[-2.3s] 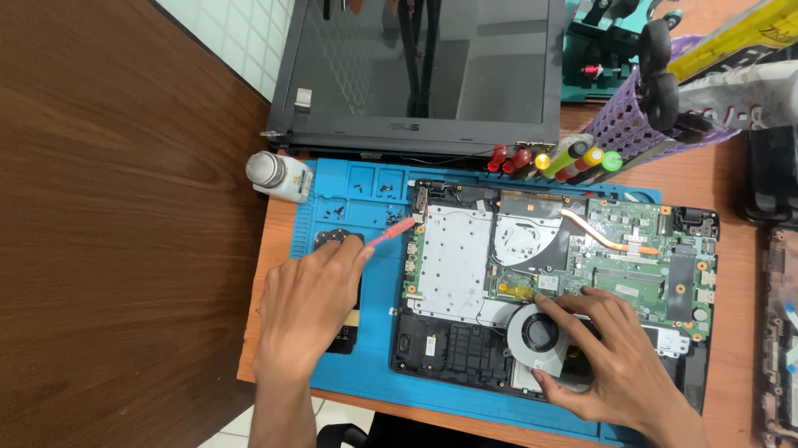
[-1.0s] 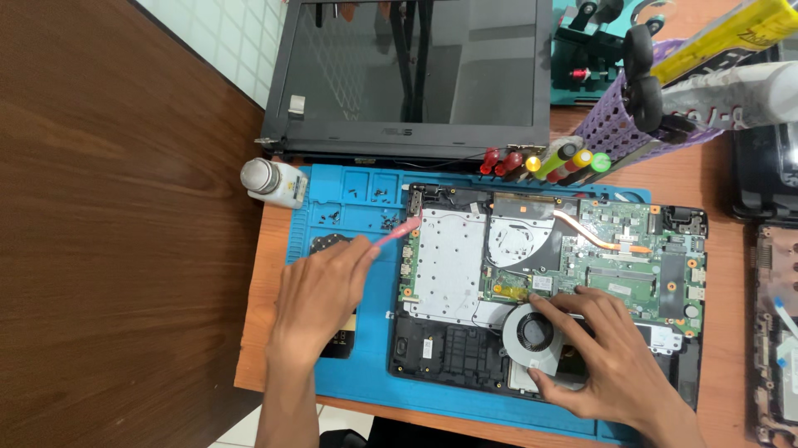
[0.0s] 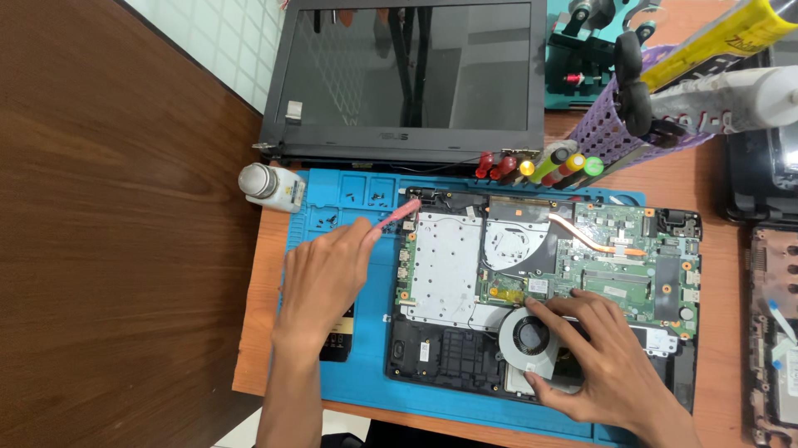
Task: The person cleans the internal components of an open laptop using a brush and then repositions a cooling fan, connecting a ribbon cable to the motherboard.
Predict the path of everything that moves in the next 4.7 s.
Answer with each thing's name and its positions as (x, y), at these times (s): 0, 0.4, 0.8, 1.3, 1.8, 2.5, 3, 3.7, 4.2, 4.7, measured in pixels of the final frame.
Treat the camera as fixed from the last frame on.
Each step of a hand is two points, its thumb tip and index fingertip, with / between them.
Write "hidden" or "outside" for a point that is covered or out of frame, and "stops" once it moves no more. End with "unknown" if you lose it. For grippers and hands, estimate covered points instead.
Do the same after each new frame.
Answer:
pink-red toothbrush: (383, 223) (383, 228) (380, 231) (366, 226) (371, 229) (390, 217) (384, 215) (401, 217) (402, 213) (393, 213)
silver laptop cooling fan: (530, 339) (529, 337) (530, 337) (528, 337) (530, 336) (525, 325) (520, 314) stops
left hand: (376, 230)/(359, 244) (375, 234)/(356, 246) (372, 236)/(354, 250) (357, 232)/(339, 243) (363, 233)/(344, 246) (381, 224)/(363, 236) (378, 219)/(358, 237) (390, 224)/(368, 238) (392, 218)/(373, 230) (383, 219)/(365, 231)
right hand: (530, 374)/(531, 300) (530, 373)/(531, 301) (531, 374)/(531, 300) (530, 373)/(531, 301) (531, 373)/(533, 300) (526, 362)/(530, 289) (520, 351)/(524, 282) stops

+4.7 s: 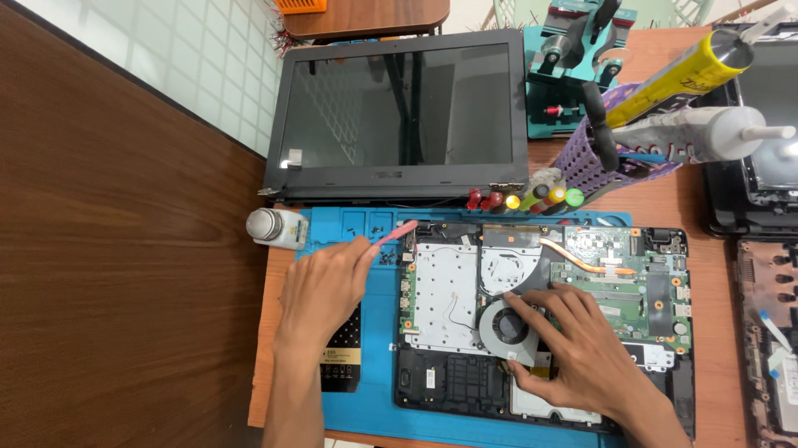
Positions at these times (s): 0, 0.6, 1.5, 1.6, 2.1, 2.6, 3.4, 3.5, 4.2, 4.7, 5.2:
pink-red toothbrush: (383, 241) (377, 241) (397, 240) (404, 237) (411, 232) (422, 234) (417, 239) (425, 240) (438, 235) (384, 270) (384, 303)
left hand: (373, 248)/(358, 260) (370, 247)/(353, 262) (385, 251)/(365, 265) (396, 245)/(374, 259) (402, 237)/(378, 248) (412, 242)/(386, 249) (393, 249)/(387, 247) (406, 248)/(392, 249) (422, 247)/(404, 253) (364, 291)/(363, 272) (375, 313)/(371, 309)

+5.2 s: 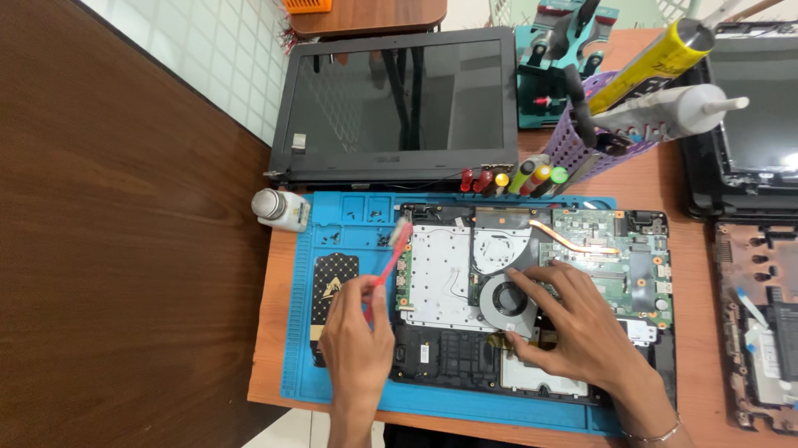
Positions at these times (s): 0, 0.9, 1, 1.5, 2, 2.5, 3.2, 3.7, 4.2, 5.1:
pink-red toothbrush: (388, 269) (595, 143) (619, 144) (657, 149) (632, 150) (659, 135) stops
silver laptop cooling fan: (507, 301) (544, 290) (554, 288) (582, 283) (582, 276) (577, 273) (540, 270) (520, 259) (522, 246) (509, 254)
left hand: (378, 287)/(374, 284) (578, 156)/(577, 142) (604, 160)/(601, 146) (629, 165)/(632, 149) (610, 173)/(615, 152) (583, 195)/(584, 175) (511, 236)/(513, 224) (496, 244)/(501, 234) (496, 250)/(496, 230) (487, 245)/(486, 232)
right hand: (509, 337)/(514, 273) (544, 324)/(556, 261) (552, 323)/(566, 259) (580, 319)/(597, 256) (579, 311)/(598, 249) (573, 311)/(593, 246) (551, 310)/(546, 238) (539, 294)/(542, 225) (555, 265)/(557, 217) (537, 288)/(533, 231)

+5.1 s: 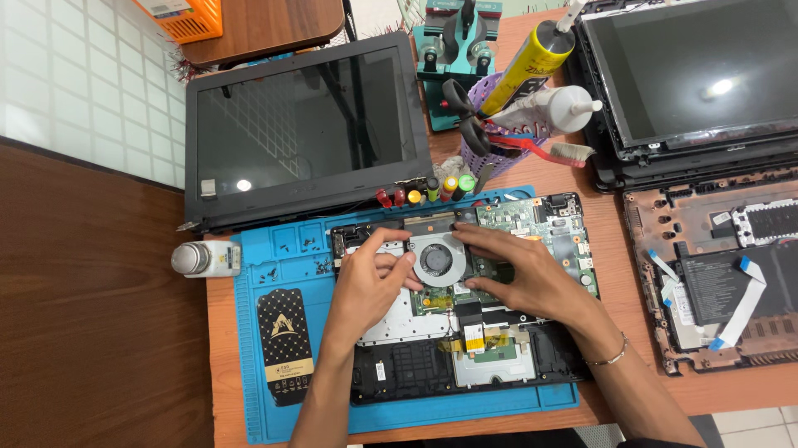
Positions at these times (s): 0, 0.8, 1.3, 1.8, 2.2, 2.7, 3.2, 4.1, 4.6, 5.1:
left hand: (413, 256)/(412, 240) (407, 257)/(403, 240) (407, 256)/(405, 240) (410, 261)/(406, 240) (412, 268)/(407, 239) (417, 281)/(410, 238) (422, 281)/(411, 238) (420, 281)/(409, 262) (418, 282)/(410, 261) (419, 281)/(408, 254)
right hand: (468, 287)/(454, 233) (460, 295)/(449, 240) (462, 293)/(449, 243) (463, 293)/(450, 244) (464, 290)/(452, 245) (464, 287)/(458, 241) (465, 284)/(460, 237) (466, 284)/(462, 243) stops

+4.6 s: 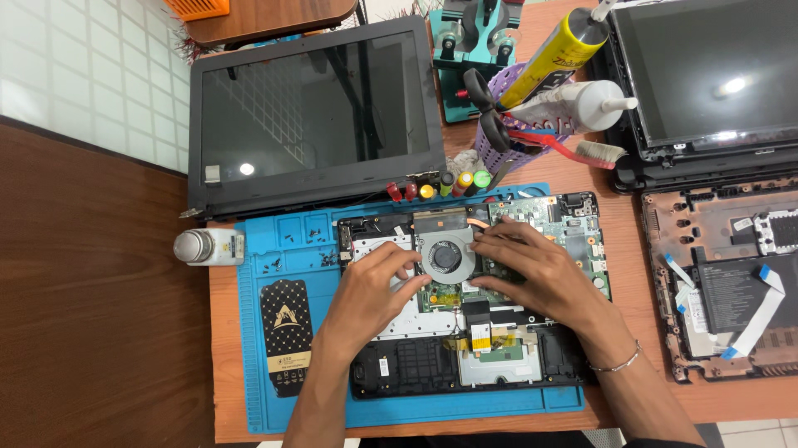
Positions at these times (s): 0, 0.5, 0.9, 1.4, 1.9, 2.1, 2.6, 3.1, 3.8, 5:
left hand: (427, 281)/(419, 259) (428, 280)/(418, 252) (429, 279)/(417, 253) (422, 269)/(414, 252) (423, 270)/(415, 252) (422, 269)/(414, 251) (443, 311)/(424, 300) (430, 297)/(423, 295) (443, 303)/(432, 296) (444, 292)/(443, 284)
right hand: (477, 285)/(475, 244) (476, 281)/(474, 248) (475, 279)/(472, 249) (484, 273)/(469, 247) (475, 274)/(468, 251) (471, 284)/(462, 262) (471, 299)/(464, 288) (470, 294)/(465, 276) (468, 297)/(462, 281) (476, 301)/(465, 289)

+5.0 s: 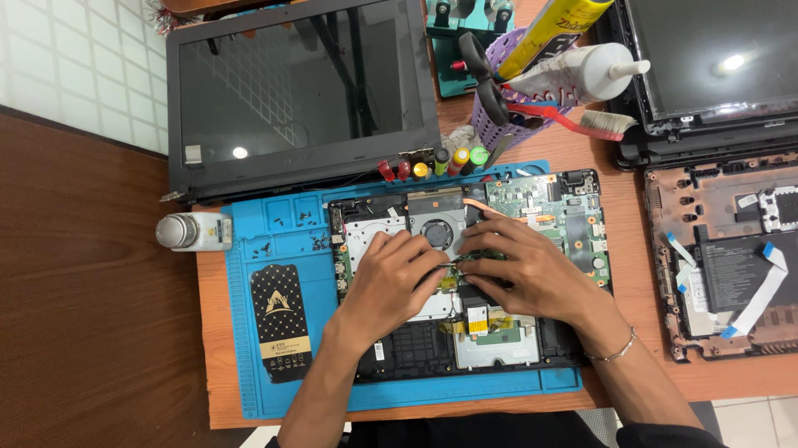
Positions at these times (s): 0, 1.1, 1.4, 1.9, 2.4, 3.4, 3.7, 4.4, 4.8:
left hand: (442, 275)/(440, 266) (453, 272)/(459, 245) (453, 276)/(461, 247) (457, 271)/(469, 243) (455, 270)/(471, 242) (448, 275)/(472, 230) (447, 276)/(469, 227) (454, 276)/(474, 239) (457, 272)/(476, 237)
right hand: (475, 283)/(464, 271) (476, 294)/(474, 285) (483, 285)/(476, 278) (486, 282)/(479, 272) stops

